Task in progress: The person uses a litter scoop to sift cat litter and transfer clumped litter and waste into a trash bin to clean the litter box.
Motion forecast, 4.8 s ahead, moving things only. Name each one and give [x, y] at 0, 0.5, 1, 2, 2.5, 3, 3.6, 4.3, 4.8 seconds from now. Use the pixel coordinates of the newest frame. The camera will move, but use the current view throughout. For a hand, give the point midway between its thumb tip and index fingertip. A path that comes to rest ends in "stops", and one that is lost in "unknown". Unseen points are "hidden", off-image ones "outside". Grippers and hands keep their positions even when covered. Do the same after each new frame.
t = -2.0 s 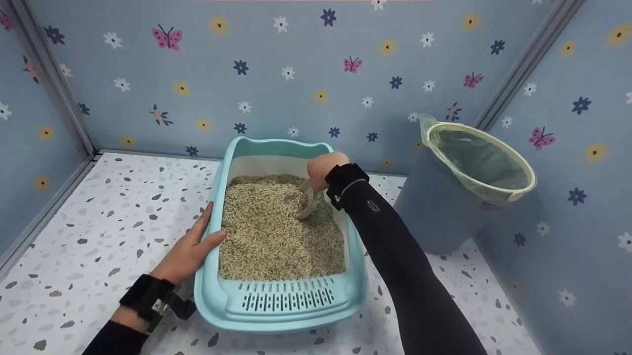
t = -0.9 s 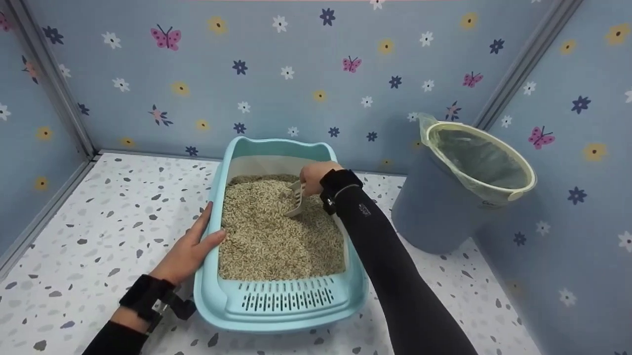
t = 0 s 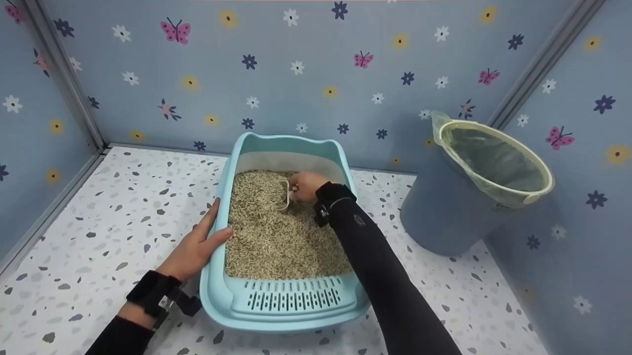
beige slotted litter scoop: [282, 194] [272, 196] [271, 196] [262, 188] [273, 195] [285, 198] [301, 209] [313, 226] [318, 219]
right hand: [283, 191] [271, 194] [271, 193] [279, 195] [290, 207] [297, 213] [312, 225] [325, 242] [327, 235]

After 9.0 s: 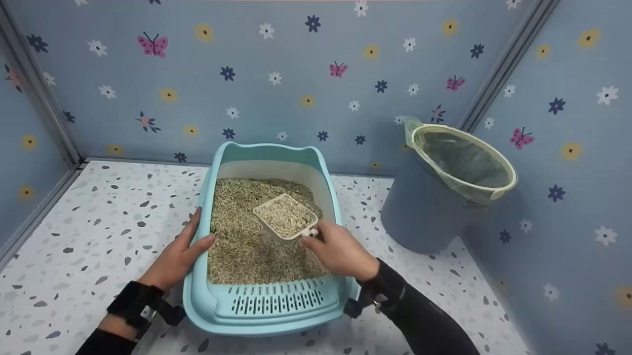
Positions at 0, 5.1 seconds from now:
beige slotted litter scoop: [286, 217] [286, 246]
right hand: [299, 235] [313, 249]

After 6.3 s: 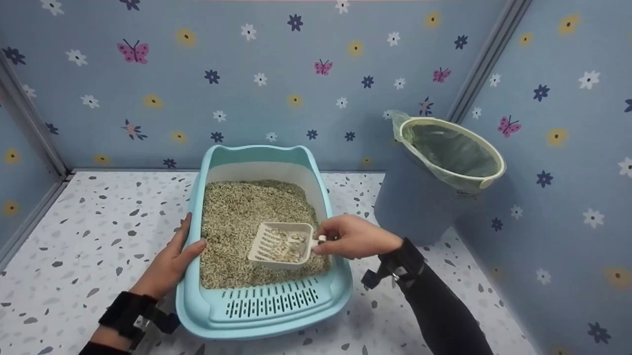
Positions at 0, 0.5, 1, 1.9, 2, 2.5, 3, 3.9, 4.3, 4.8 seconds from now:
beige slotted litter scoop: [282, 245] [271, 239] [274, 239] [280, 239] [291, 243] [287, 241] [282, 238] [351, 161] [409, 130] [443, 135]

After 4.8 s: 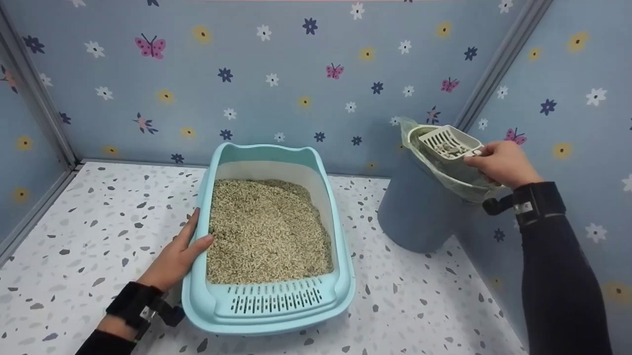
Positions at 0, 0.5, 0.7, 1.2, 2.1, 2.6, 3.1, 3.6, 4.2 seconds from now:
beige slotted litter scoop: [450, 144] [448, 146] [443, 151] [452, 135] [298, 190] [270, 217] [280, 219] [303, 233] [303, 233]
right hand: [460, 160] [464, 160] [467, 160] [462, 156] [312, 202] [283, 224] [281, 230] [323, 186] [318, 200]

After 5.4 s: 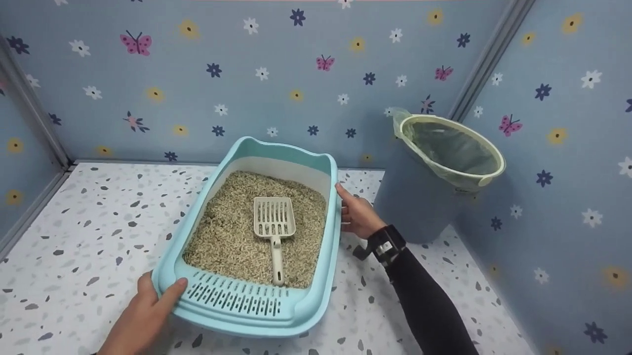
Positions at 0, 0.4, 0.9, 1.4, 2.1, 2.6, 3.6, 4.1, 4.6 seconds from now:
left hand: [165, 264] [159, 238] [160, 256] [149, 231] [157, 231] [159, 265] [150, 247] [154, 231] [169, 233]
right hand: [326, 192] [339, 206] [344, 189] [351, 208] [353, 218] [344, 203] [347, 205] [350, 215] [349, 213]

